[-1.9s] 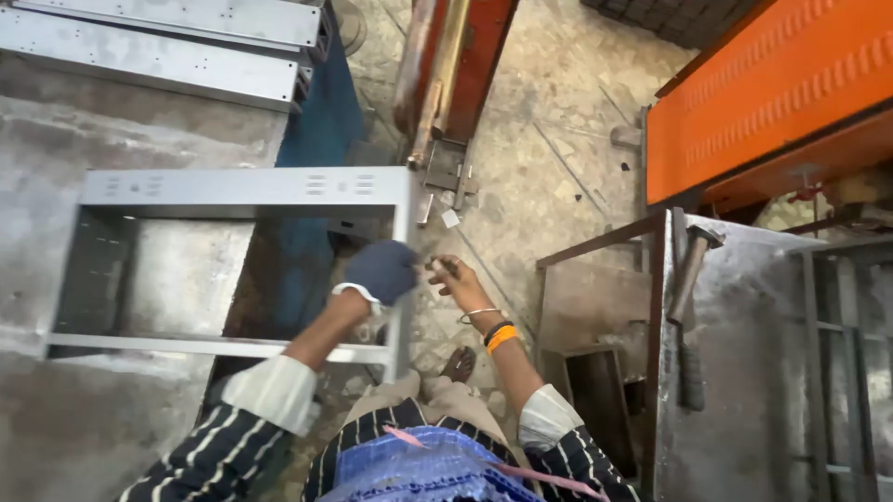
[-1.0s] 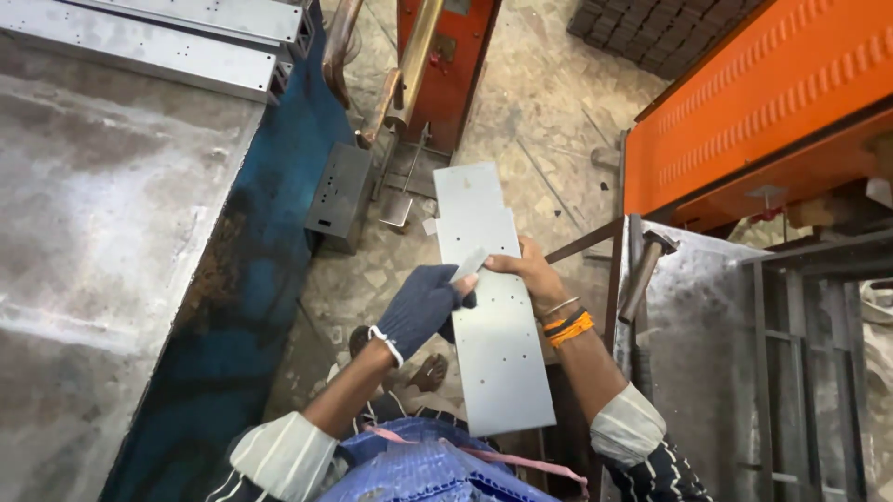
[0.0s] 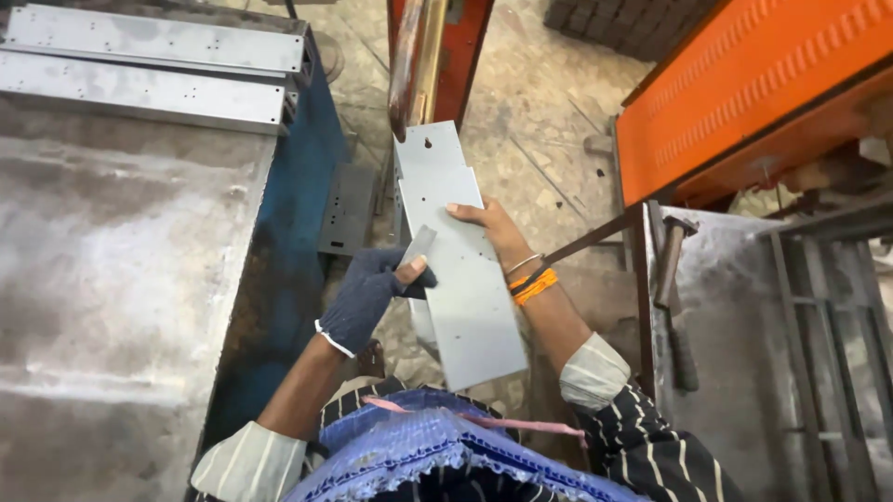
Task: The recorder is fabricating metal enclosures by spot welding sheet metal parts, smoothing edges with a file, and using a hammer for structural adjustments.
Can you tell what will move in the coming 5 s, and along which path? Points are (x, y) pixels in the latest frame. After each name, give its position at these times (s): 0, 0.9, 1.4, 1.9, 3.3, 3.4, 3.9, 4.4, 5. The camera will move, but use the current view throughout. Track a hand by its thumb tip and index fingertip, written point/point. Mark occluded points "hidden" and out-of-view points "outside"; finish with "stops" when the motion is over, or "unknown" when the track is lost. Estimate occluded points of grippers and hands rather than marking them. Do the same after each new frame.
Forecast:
gray sheet metal enclosure frame: (458, 259) (415, 221) (427, 216) (415, 214) (419, 222) (416, 222) (420, 224) (424, 226) (435, 236)
small flat metal strip: (417, 247) (368, 130) (361, 133) (371, 121) hidden hidden hidden hidden hidden
left hand: (421, 259)/(429, 281) (353, 148)/(358, 130) (358, 137)/(364, 121) (373, 124)/(378, 108) (392, 179)/(387, 105) (410, 184)/(384, 103) (415, 155)/(393, 110) (412, 155)/(392, 117) (410, 160)/(389, 118)
right hand: (451, 208)/(438, 205) (407, 225)/(439, 142) (409, 222)/(434, 140) (407, 225)/(430, 139) (412, 223)/(430, 140) (412, 221)/(428, 138) (402, 219)/(432, 141) (406, 220)/(452, 140) (411, 217)/(438, 142)

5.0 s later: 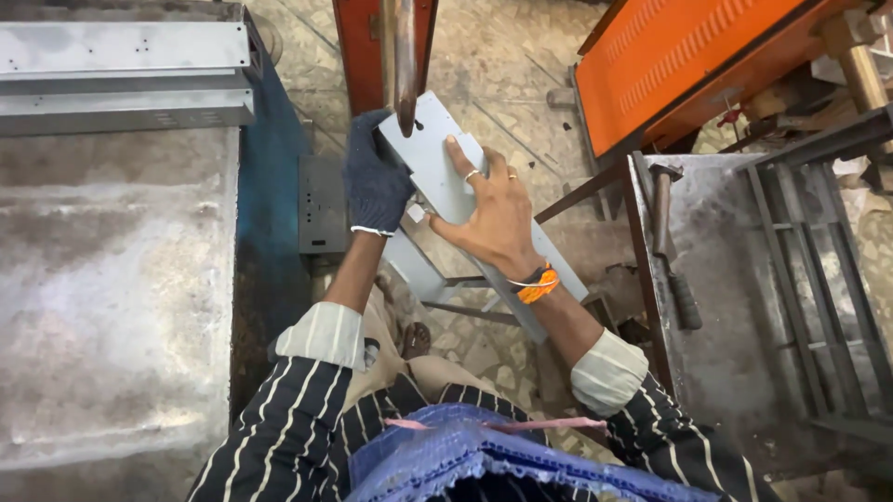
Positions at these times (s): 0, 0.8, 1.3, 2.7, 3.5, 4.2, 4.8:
gray sheet metal enclosure frame: (458, 234) (467, 244) (471, 240) (471, 240) (471, 237) (467, 223) (493, 216)
left hand: (413, 158)/(386, 117) (404, 163)/(392, 131) (421, 169)/(394, 126) (425, 169)/(395, 125) (426, 167)/(396, 125) (411, 139)/(391, 106) (442, 172)/(392, 133)
right hand: (431, 220)/(449, 136) (441, 229)/(455, 148) (439, 230)/(458, 150) (438, 230)/(458, 148) (436, 232)/(458, 149) (430, 214)/(455, 130) (463, 222)/(457, 143)

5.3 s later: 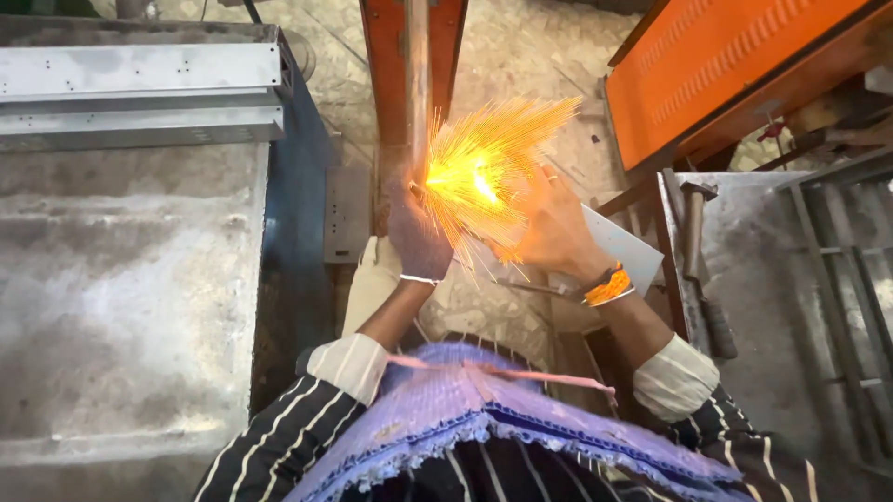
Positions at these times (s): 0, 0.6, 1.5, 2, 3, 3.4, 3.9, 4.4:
gray sheet metal enclosure frame: (537, 234) (493, 264) (504, 297) (518, 326) (464, 301) (441, 286) (394, 255) (420, 269)
small flat metal strip: hidden hidden hidden hidden (380, 219) (468, 233) (533, 259) hidden
left hand: (451, 194)/(415, 163) (458, 211)/(421, 160) (443, 267)/(425, 206) (409, 281)/(418, 250) (351, 230)/(359, 238) (438, 254)/(438, 235) (505, 289)/(507, 256) (279, 151)/(292, 165)
right hand: (483, 237)/(481, 174) (466, 262)/(480, 187) (462, 303)/(526, 214) (473, 327)/(526, 240) (621, 394)/(707, 256) (656, 310)/(711, 249) (461, 299)/(477, 299) (499, 306)/(516, 292)

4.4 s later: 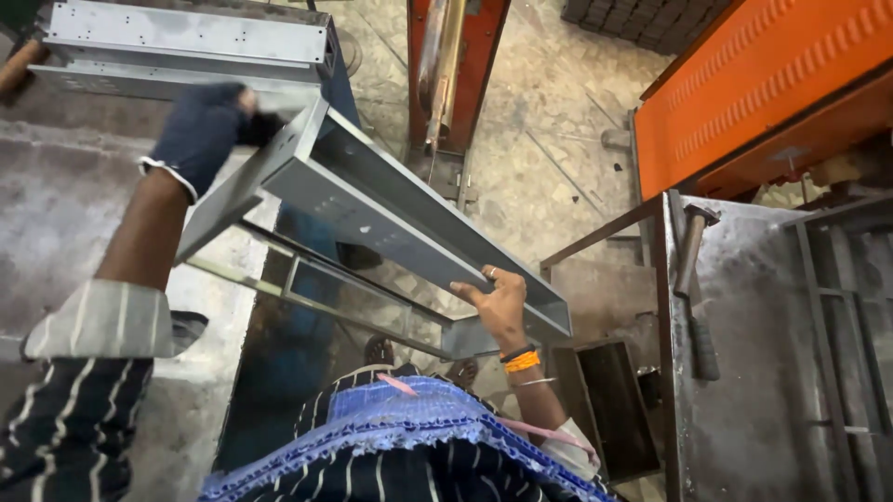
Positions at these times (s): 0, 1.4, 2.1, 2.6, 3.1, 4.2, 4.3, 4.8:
gray sheet metal enclosure frame: (384, 237) (329, 227) (341, 185) (341, 193) (330, 189) (337, 202) stops
small flat metal strip: hidden (347, 131) (369, 89) (351, 100) (363, 178) (440, 128) (439, 126) (435, 118)
left hand: (252, 94)/(265, 111) (318, 134)/(329, 159) (340, 91)/(346, 115) (326, 104)/(337, 128) (339, 163)/(351, 161) (358, 142)/(362, 115) stops
right hand: (454, 284)/(475, 275) (400, 205)/(431, 159) (386, 178)/(448, 112) (387, 185)/(446, 114) (365, 193)/(372, 182) (437, 134)/(437, 121) (436, 128)/(434, 117) (416, 148)/(427, 104)

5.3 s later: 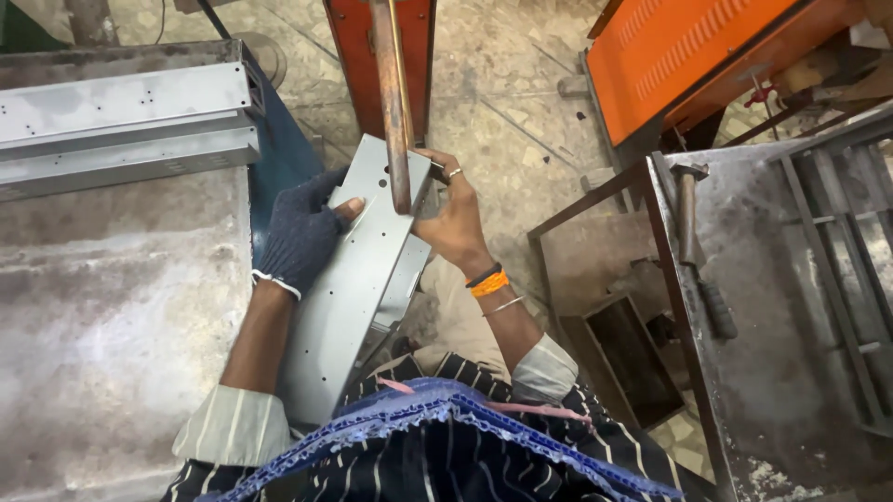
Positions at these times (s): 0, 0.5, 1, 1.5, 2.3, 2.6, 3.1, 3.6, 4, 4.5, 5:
gray sheet metal enclosure frame: (352, 276) (352, 278) (358, 280) (359, 293) (356, 285) (357, 283) (359, 276) (359, 267) (363, 256) (305, 244) (298, 248)
small flat metal strip: (428, 159) (434, 165) (438, 170) (432, 183) (438, 186) (442, 187) (441, 180) (444, 169) (448, 163) (435, 190) (434, 194)
left hand: (360, 204)/(351, 171) (361, 205)/(356, 173) (366, 212)/(359, 179) (362, 226)/(354, 189) (367, 217)/(361, 182) (369, 216)/(363, 184) (371, 212)/(365, 182) (368, 201)/(363, 173) (370, 180)/(361, 161) (365, 157)/(338, 139) (364, 164)/(342, 160)
right hand: (394, 209)/(416, 151) (397, 214)/(422, 154) (399, 217)/(426, 161) (418, 227)/(421, 171) (419, 223)/(426, 174) (404, 227)/(433, 175) (399, 225)/(434, 170) (406, 221)/(436, 159) (410, 205)/(448, 141) (418, 240)/(434, 173) (427, 247)/(434, 185)

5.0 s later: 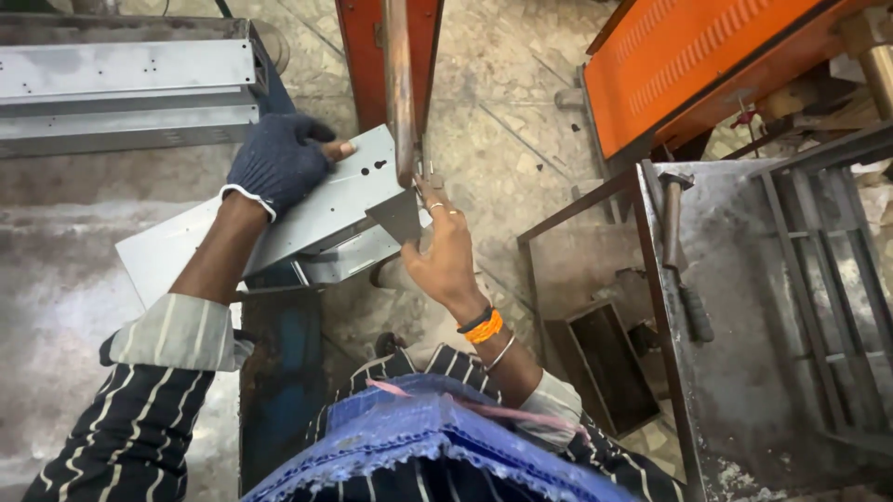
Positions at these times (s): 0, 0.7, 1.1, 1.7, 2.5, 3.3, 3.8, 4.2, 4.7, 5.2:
gray sheet metal enclosure frame: (279, 226) (291, 263) (300, 327) (414, 352) (605, 317) outside (883, 328) outside outside outside
small flat metal strip: (420, 181) (432, 194) (462, 193) (495, 264) (677, 198) (720, 205) (723, 221) (744, 226) (739, 235) (724, 244)
left hand: (351, 146)/(330, 141) (313, 135)/(307, 189) (348, 213)/(348, 220) (495, 282)/(476, 287) (680, 225)/(651, 246) (734, 221)/(722, 240) (735, 237)/(725, 255) (755, 242)/(742, 261) (749, 250)/(735, 270) (738, 258)/(722, 277)
right hand: (410, 234)/(421, 173) (433, 206)/(435, 193) (484, 209)/(485, 206) (556, 283)/(538, 271) (645, 393)/(654, 400) outside (866, 269)/outside (881, 256)/outside (882, 253)/outside (884, 260)/outside

